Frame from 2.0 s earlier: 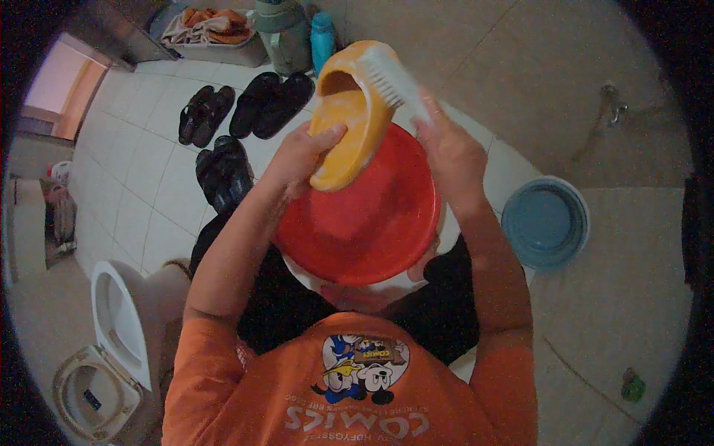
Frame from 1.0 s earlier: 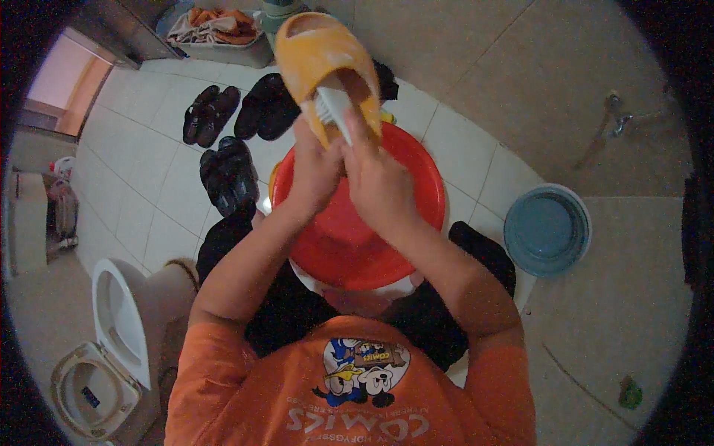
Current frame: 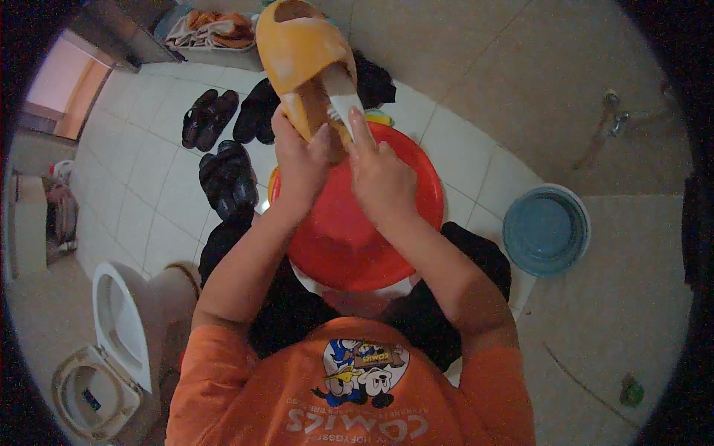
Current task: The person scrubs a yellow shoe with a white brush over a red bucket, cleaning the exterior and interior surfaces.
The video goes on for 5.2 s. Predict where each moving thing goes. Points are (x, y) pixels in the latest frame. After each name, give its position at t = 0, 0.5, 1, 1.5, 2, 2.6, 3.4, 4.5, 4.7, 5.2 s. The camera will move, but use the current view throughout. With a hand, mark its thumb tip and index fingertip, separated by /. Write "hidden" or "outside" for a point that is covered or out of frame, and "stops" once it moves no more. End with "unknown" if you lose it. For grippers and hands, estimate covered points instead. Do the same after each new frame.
yellow slide sandal: (305, 69) (301, 68) (292, 63) (354, 81) (376, 93) (371, 94) (378, 93) (340, 74) (295, 60) (303, 65)
white scrub brush: (344, 100) (340, 107) (338, 117) (348, 37) (371, 41) (370, 42) (380, 42) (371, 91) (331, 125) (345, 123)
left hand: (330, 132)/(302, 104) (322, 126)/(293, 97) (319, 122)/(287, 96) (365, 157)/(343, 119) (382, 169)/(364, 126) (380, 168)/(361, 126) (378, 168)/(361, 121) (349, 133)/(323, 95) (304, 95)/(293, 86) (300, 91)/(294, 88)
right hand: (352, 146)/(361, 106) (353, 153)/(362, 120) (354, 163)/(358, 127) (363, 116)/(371, 94) (378, 116)/(387, 107) (374, 110)/(379, 109) (382, 112)/(390, 111) (371, 136)/(378, 98) (352, 171)/(352, 133) (367, 172)/(361, 137)

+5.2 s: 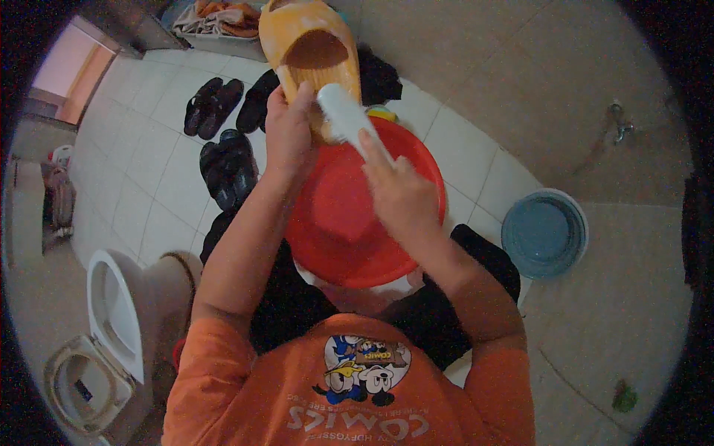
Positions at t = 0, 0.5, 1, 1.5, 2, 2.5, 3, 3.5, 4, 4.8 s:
yellow slide sandal: (312, 58) (313, 90) (323, 106) (345, 105) (343, 118) (356, 95) (361, 105) (360, 118) (356, 119) (366, 129)
white scrub brush: (353, 120) (342, 135) (369, 119) (348, 143) (374, 113) (364, 140) (368, 141) (366, 148) (368, 157) (362, 170)
left hand: (309, 85)/(302, 81) (312, 100)/(322, 98) (324, 111)/(334, 106) (329, 120)/(347, 117) (335, 122)/(349, 125) (334, 131)/(351, 131) (333, 135)/(346, 145) (335, 160)/(344, 153) (323, 152)/(337, 150) (326, 145)/(337, 151)
right hand: (372, 171)/(368, 135) (372, 177)/(364, 145) (388, 172)/(378, 143) (382, 180)/(369, 155) (397, 169)/(393, 136) (400, 184)/(387, 162) (410, 184)/(400, 159) (413, 191)/(401, 167) (414, 197)/(407, 171) (406, 206)/(398, 179)

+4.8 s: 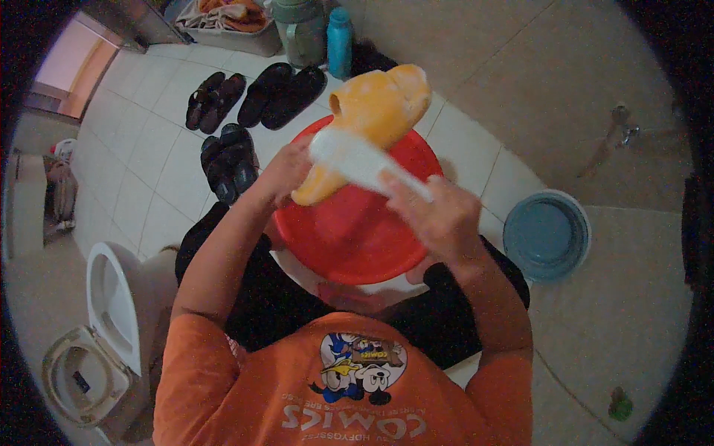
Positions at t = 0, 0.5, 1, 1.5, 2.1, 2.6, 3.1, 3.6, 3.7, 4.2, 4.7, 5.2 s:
yellow slide sandal: (366, 120) (361, 119) (352, 128) (357, 127) (362, 127) (364, 126) (364, 120) (369, 109) (370, 99) (349, 117) (365, 111) (363, 110)
white scrub brush: (361, 161) (357, 165) (385, 137) (399, 125) (393, 125) (406, 106) (419, 96) (349, 155) (368, 131) (407, 104) (354, 141) (350, 143)
left hand: (325, 136)/(337, 143) (331, 144)/(341, 147) (333, 157)/(337, 145) (323, 133)/(333, 133) (339, 147)/(333, 130) (338, 151)/(326, 126) (325, 150)/(317, 124) (320, 150)/(320, 120) (319, 149)/(319, 119) (331, 145)/(309, 101) (331, 147)/(304, 105) (322, 148)/(304, 106)
right hand: (405, 198)/(397, 170) (409, 198)/(398, 172) (417, 183)/(419, 153) (429, 179)/(428, 145) (424, 181)/(426, 148) (426, 157)/(427, 125) (436, 154)/(440, 119) (386, 192)/(379, 161) (393, 179)/(388, 146) (412, 153)/(416, 123) (382, 190)/(382, 156) (389, 189)/(386, 153)

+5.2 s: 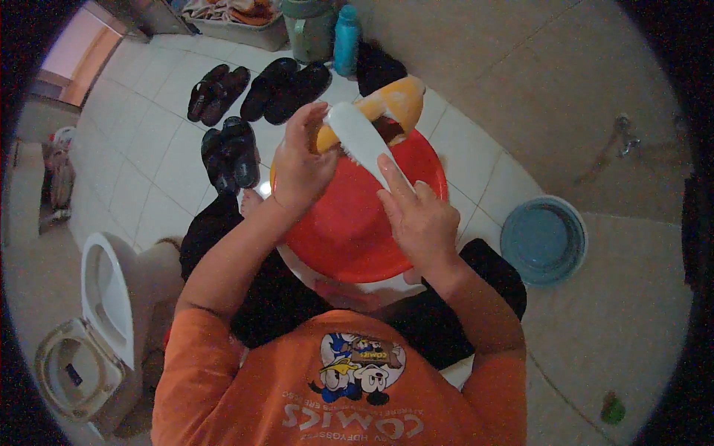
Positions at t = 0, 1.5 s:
yellow slide sandal: (377, 109) (356, 143)
white scrub brush: (363, 142) (493, 115)
left hand: (333, 145)/(319, 101) (381, 126)/(368, 92)
right hand: (398, 189)/(398, 154) (470, 158)/(465, 143)

